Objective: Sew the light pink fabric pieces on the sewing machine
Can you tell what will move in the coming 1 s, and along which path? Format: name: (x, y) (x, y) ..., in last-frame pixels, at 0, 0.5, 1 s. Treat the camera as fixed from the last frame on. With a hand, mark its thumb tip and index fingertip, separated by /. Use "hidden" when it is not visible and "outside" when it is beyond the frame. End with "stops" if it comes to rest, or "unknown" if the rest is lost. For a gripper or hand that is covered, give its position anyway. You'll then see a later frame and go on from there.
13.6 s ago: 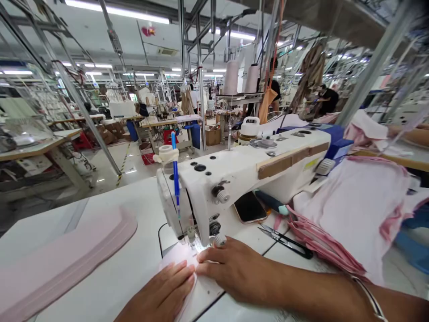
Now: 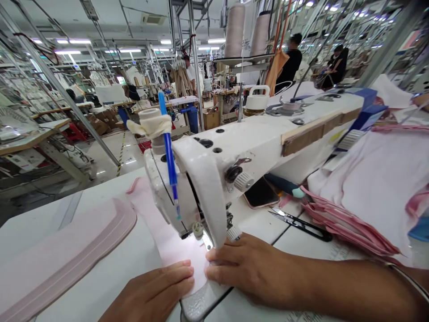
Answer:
left hand: (177, 307)/(191, 281) (183, 288)/(188, 287) (181, 301)/(190, 290)
right hand: (219, 280)/(205, 277) (209, 306)/(197, 299) (206, 308)/(194, 305)

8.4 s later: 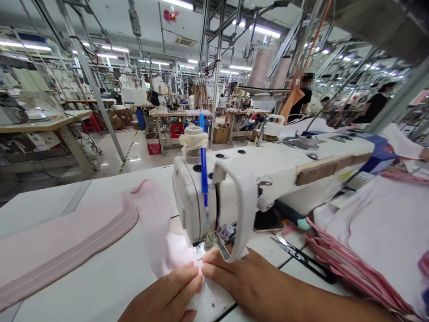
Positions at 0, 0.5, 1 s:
right hand: (218, 286)/(196, 271) (215, 284)/(202, 278) (222, 278)/(202, 264)

